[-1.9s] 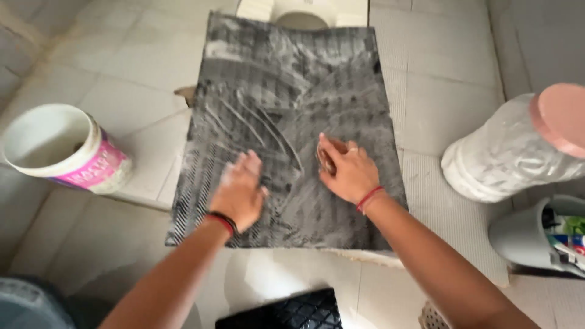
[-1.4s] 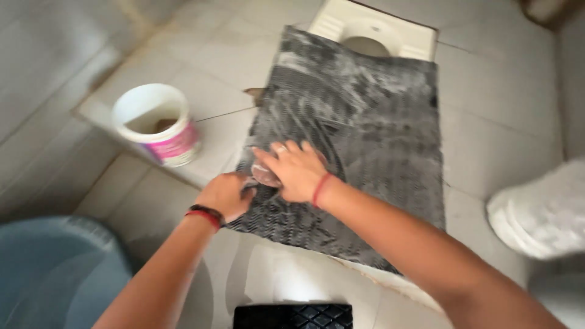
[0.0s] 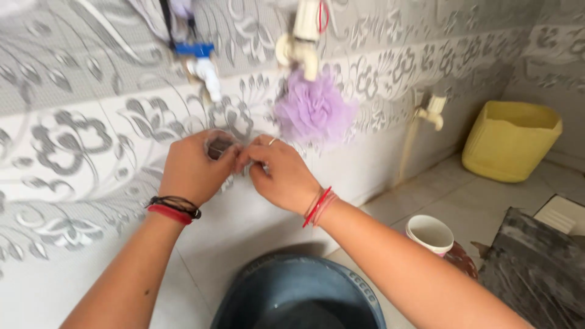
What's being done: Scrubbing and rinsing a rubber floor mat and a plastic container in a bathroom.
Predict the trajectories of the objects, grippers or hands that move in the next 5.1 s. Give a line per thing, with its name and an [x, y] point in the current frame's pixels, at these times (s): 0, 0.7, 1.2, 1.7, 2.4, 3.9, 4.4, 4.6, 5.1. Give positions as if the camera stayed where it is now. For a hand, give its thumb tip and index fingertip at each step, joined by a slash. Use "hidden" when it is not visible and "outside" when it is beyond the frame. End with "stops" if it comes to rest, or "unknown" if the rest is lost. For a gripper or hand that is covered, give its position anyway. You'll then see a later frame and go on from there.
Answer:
white paint container with pink and purple label: [430, 238] [430, 238] [430, 238] [430, 238] [430, 238] [430, 238] [430, 238] [430, 238] [318, 290]
blue tap handle: [194, 49] [177, 51] [191, 55] [203, 58] hidden hidden hidden hidden hidden
left hand: [235, 149]/[232, 145] [187, 52]/[185, 53] [182, 84]/[186, 81] [217, 234]/[226, 230] [248, 306]/[254, 309] [336, 317]/[334, 322] [402, 279]/[401, 282] [385, 309]/[391, 311] [288, 328]/[292, 327]
right hand: [259, 168]/[241, 171] [220, 99]/[195, 44] [149, 53]/[188, 69] [277, 231]/[280, 176] [282, 297]/[270, 299] [336, 297]/[326, 308] [415, 265]/[407, 264] [410, 273]/[416, 241] [331, 287]/[336, 284]

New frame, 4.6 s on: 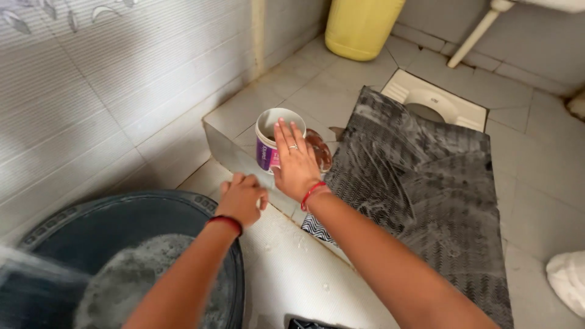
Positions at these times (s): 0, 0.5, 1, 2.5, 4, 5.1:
white paint container with pink and purple label: [277, 139] [156, 219] [183, 325] [476, 244] [560, 199] [560, 199]
left hand: [257, 205]/[263, 205] [165, 255]/[171, 252] [139, 278]/[116, 294] [434, 218]/[428, 212] [389, 176]/[363, 149] [442, 251]/[445, 227]
right hand: [277, 162]/[279, 126] [169, 211]/[181, 203] [157, 302]/[179, 293] [439, 224]/[448, 218] [446, 214]/[465, 197] [524, 262]/[513, 242]

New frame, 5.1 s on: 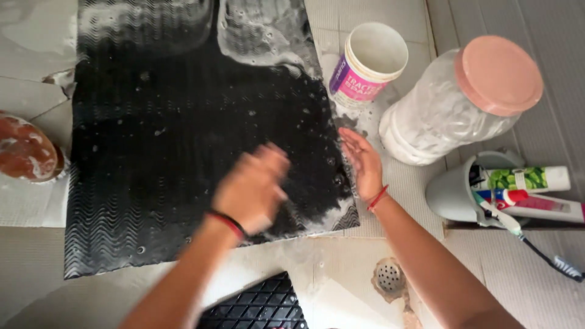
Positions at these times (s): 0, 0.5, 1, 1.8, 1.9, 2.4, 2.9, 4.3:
white paint container with pink and purple label: [367, 66] [367, 66] [355, 57] outside outside outside outside [286, 190]
left hand: [277, 189]/[274, 157] [324, 191]/[323, 154] [207, 202]/[212, 180] outside outside outside outside [237, 170]/[247, 167]
right hand: [358, 149]/[346, 130] [343, 147]/[343, 126] [336, 75]/[346, 78] outside outside outside outside [268, 135]/[263, 158]

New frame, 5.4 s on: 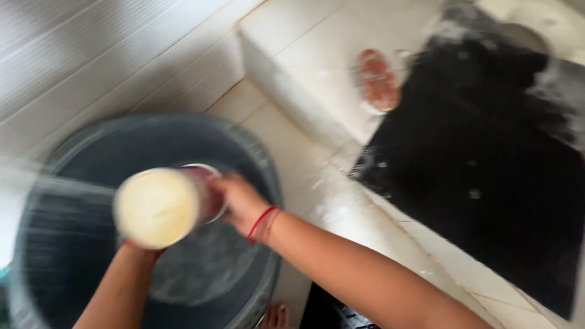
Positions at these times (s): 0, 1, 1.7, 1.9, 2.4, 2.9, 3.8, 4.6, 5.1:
white paint container with pink and purple label: [169, 203] [299, 153] [452, 181] [439, 179] [458, 165] [507, 163] [456, 169] [446, 155] [278, 163]
left hand: [225, 179]/[232, 191] [341, 174]/[300, 176] [522, 163]/[484, 148] [493, 171]/[457, 154] [522, 145]/[521, 107] [488, 147]/[474, 133] [465, 124]/[443, 131] [439, 109]/[422, 121] [232, 119]/[251, 125]
right hand: [213, 178]/[208, 178] [335, 98]/[312, 110] [443, 127]/[428, 125] [482, 129]/[444, 120] [485, 179]/[452, 153] [557, 174]/[499, 150] [515, 161]/[444, 157] [521, 151]/[447, 143] [330, 129]/[295, 142]

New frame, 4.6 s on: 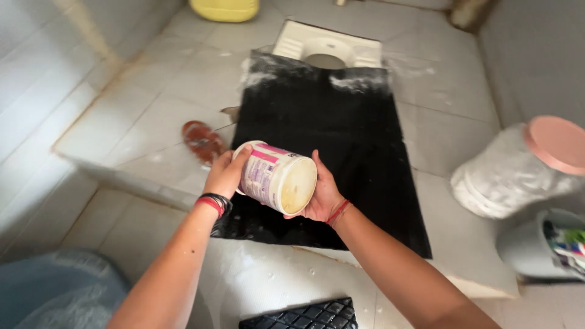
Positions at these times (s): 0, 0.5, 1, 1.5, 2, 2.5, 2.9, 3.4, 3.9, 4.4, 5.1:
white paint container with pink and purple label: [276, 177] [114, 264] outside outside outside [205, 208] [269, 176] [267, 166] [339, 156] [301, 174] [296, 179]
left hand: [246, 146]/[250, 158] [45, 246]/[81, 238] outside [93, 317]/[54, 327] [79, 324]/outside [220, 204]/[167, 218] [261, 135]/[257, 133] [221, 148]/[237, 146] [270, 162]/[278, 164] [267, 161]/[276, 165] [271, 163]/[271, 164]
right hand: [317, 151]/[272, 168] [126, 215]/[122, 236] outside/[82, 313] outside/[95, 301] outside/[29, 267] [223, 261]/[228, 165] [273, 177]/[265, 173] [264, 183]/[288, 140] [366, 144]/[330, 148] [329, 161]/[291, 171] [320, 165]/[283, 175]

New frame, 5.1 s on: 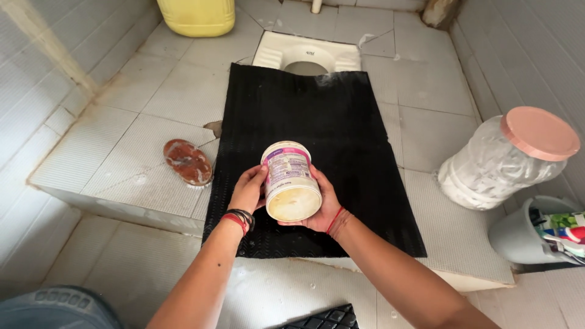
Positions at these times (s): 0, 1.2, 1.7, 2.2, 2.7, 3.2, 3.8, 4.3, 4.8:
left hand: [265, 167]/[265, 168] [267, 171]/[275, 180] [268, 170]/[275, 179] [265, 202]/[256, 177] stops

